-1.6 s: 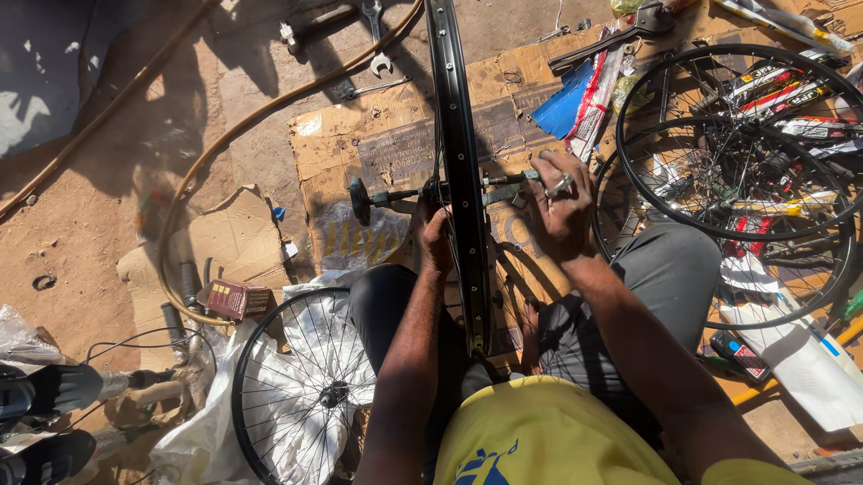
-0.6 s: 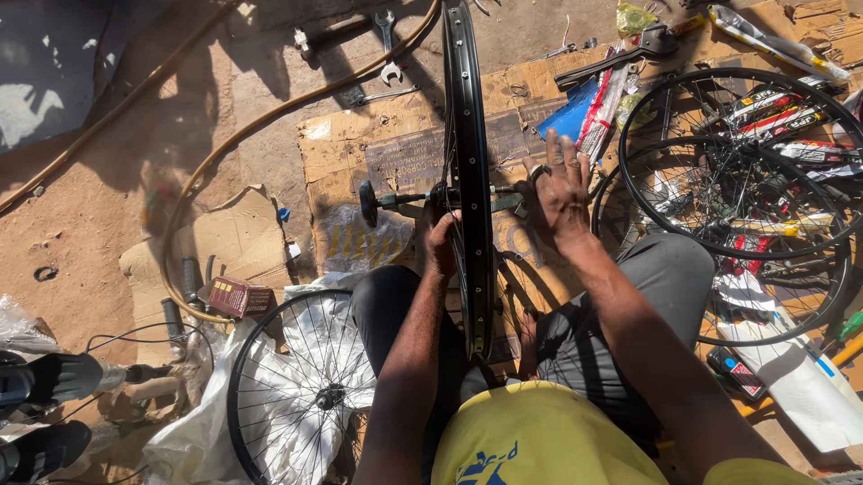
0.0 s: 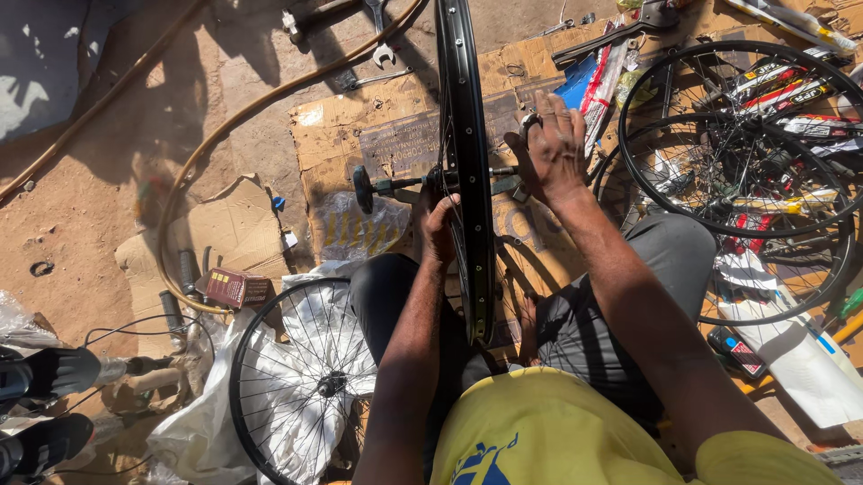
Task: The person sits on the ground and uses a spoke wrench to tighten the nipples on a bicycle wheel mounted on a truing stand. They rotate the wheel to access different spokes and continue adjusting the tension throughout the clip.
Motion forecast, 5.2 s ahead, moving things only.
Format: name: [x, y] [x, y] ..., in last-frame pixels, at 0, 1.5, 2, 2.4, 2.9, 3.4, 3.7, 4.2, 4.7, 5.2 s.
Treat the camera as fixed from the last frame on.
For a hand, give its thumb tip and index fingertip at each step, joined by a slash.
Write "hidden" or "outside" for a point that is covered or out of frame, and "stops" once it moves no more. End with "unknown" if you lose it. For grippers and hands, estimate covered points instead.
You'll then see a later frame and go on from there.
black spoked bicycle wheel: [462, 175] [461, 183] [393, 219] [173, 469] [291, 453] [300, 469] [305, 460] stops
small metal spoke wrench: [530, 124] [530, 233] [578, 139] [613, 136] [598, 142] [583, 149] [598, 137] [595, 138] [680, 119] hidden
metal truing stand with knobs: [452, 210] [456, 220] [474, 229] [468, 224] [459, 226] [468, 225] [477, 221] [477, 215] [481, 207] [469, 208]
left hand: [453, 196]/[457, 183] [448, 204]/[448, 187] [425, 223]/[430, 208] outside/[184, 426] [284, 464]/[267, 460] [307, 463]/outside [323, 263]/[301, 249] [339, 190]/[373, 216] [353, 166]/[361, 159] [350, 159]/[364, 181]
right hand: [518, 130]/[527, 109] [514, 223]/[515, 199] [562, 131]/[560, 155] [576, 141]/[567, 143] [561, 145]/[559, 162] [581, 164]/[569, 158] [588, 132]/[577, 150] [592, 153]/[577, 147] [628, 132]/[619, 126] [592, 139]/[583, 146]

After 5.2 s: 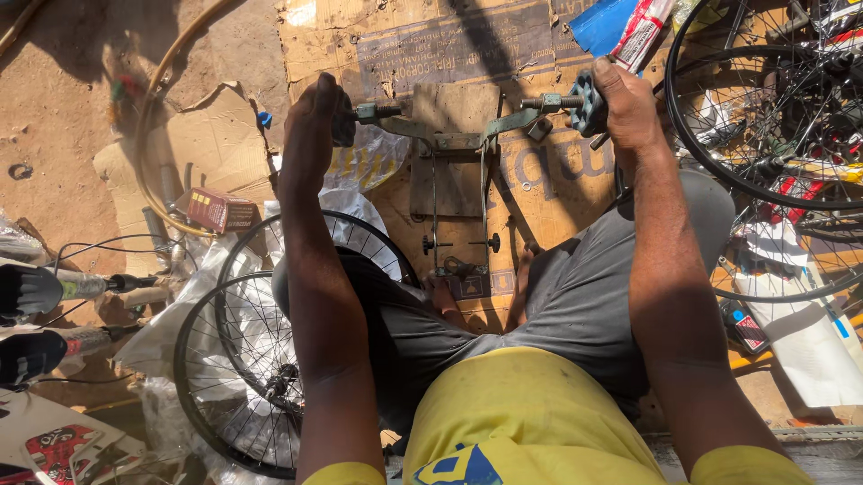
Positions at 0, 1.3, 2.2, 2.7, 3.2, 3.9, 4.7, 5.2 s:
black spoked bicycle wheel: [798, 81] [798, 81] [798, 81] [798, 81] [798, 81] [798, 81] [838, 88] outside
small metal spoke wrench: hidden [658, 53] [599, 63] [663, 58] [681, 54] [688, 46] [835, 111] outside
left hand: [324, 74]/[343, 104] [310, 77]/[299, 76] [303, 70]/[325, 95] [334, 88]/[339, 74] [326, 76]/[339, 102] [412, 54]/[400, 47] [813, 140]/[800, 104] [802, 110]/[776, 95]
right hand: [602, 71]/[591, 80] [601, 68]/[591, 73] [598, 82]/[582, 81] [631, 84]/[625, 68] [635, 65]/[630, 63] [638, 75]/[637, 56] [789, 117]/[814, 119] [828, 123]/[849, 112]

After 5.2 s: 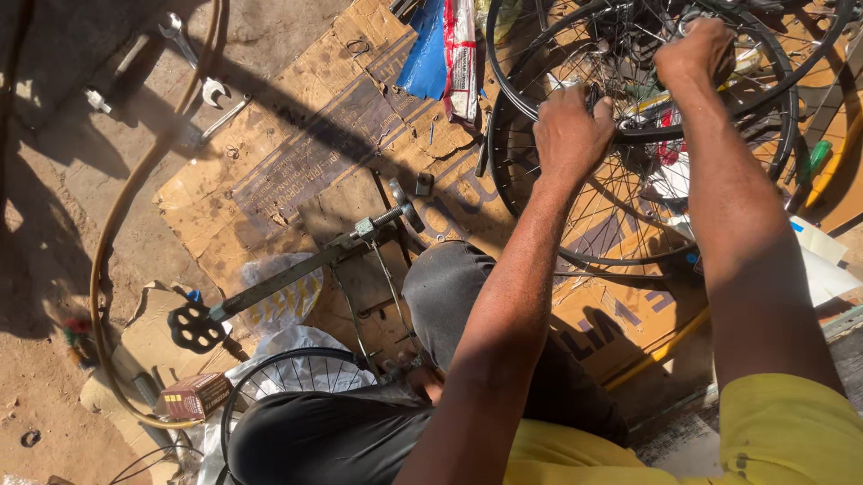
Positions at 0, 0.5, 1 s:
black spoked bicycle wheel: [661, 24] [499, 84] [56, 468]
small metal spoke wrench: [688, 26] [671, 52] [226, 308]
left hand: [602, 97]/[578, 88] [418, 102]/[507, 72] [167, 404]/[163, 342]
right hand: [670, 56]/[679, 40] [612, 101]/[636, 89] [226, 359]/[199, 302]

